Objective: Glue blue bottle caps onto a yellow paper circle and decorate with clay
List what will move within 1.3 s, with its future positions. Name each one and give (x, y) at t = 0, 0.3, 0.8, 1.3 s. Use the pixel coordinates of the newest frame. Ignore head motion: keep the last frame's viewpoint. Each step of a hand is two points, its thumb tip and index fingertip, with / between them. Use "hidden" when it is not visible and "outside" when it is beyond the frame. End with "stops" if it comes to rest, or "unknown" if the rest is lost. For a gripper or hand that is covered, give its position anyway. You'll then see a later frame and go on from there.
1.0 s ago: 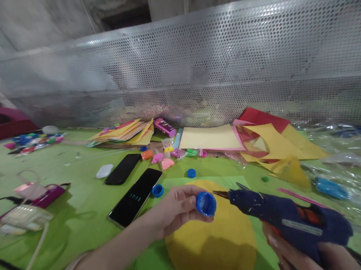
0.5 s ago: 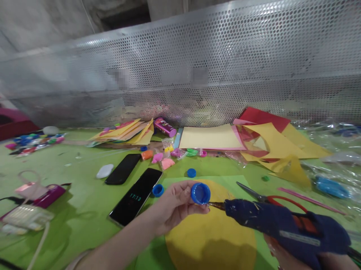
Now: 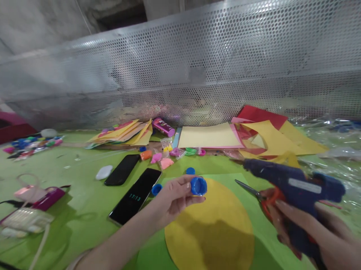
left hand: (193, 184)/(199, 180) (202, 191)/(202, 182) (206, 193)/(210, 186) (201, 187)/(208, 186)

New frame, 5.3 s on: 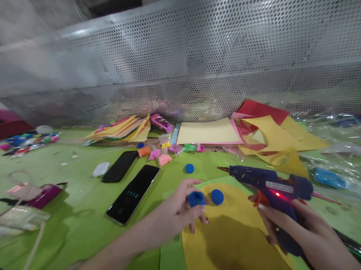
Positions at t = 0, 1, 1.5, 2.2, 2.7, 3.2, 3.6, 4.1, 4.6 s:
dark blue hot glue gun: (274, 189) hidden hidden (291, 223) (295, 236) (295, 233) (298, 234) (289, 236) (292, 234)
blue bottle cap: (196, 200) (193, 188) (204, 203) (231, 236) (235, 242) (236, 243) (240, 246) (235, 243) (240, 245)
left hand: (203, 204)/(201, 187) (187, 176)/(197, 177) (201, 210)/(208, 188) (236, 260)/(224, 224) (243, 269)/(224, 229) (242, 266)/(224, 229) (245, 269)/(229, 234) (241, 263)/(232, 231) (246, 263)/(234, 232)

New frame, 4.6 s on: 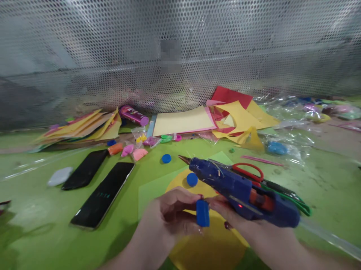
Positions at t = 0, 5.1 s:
blue bottle cap: (202, 213) (165, 164)
blue bottle cap: (166, 159) (171, 191)
left hand: (205, 226)/(197, 204) (161, 183)/(181, 191)
right hand: (213, 197)/(220, 204) (224, 191)/(241, 213)

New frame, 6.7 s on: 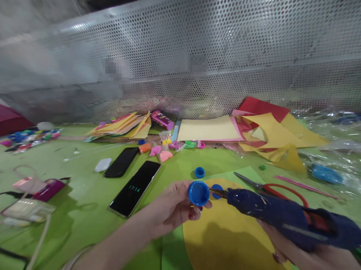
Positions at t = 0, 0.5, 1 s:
left hand: (192, 182)/(201, 194) (191, 179)/(203, 192) (190, 177)/(208, 189)
right hand: (264, 217)/(273, 242) (266, 220)/(262, 226) unknown

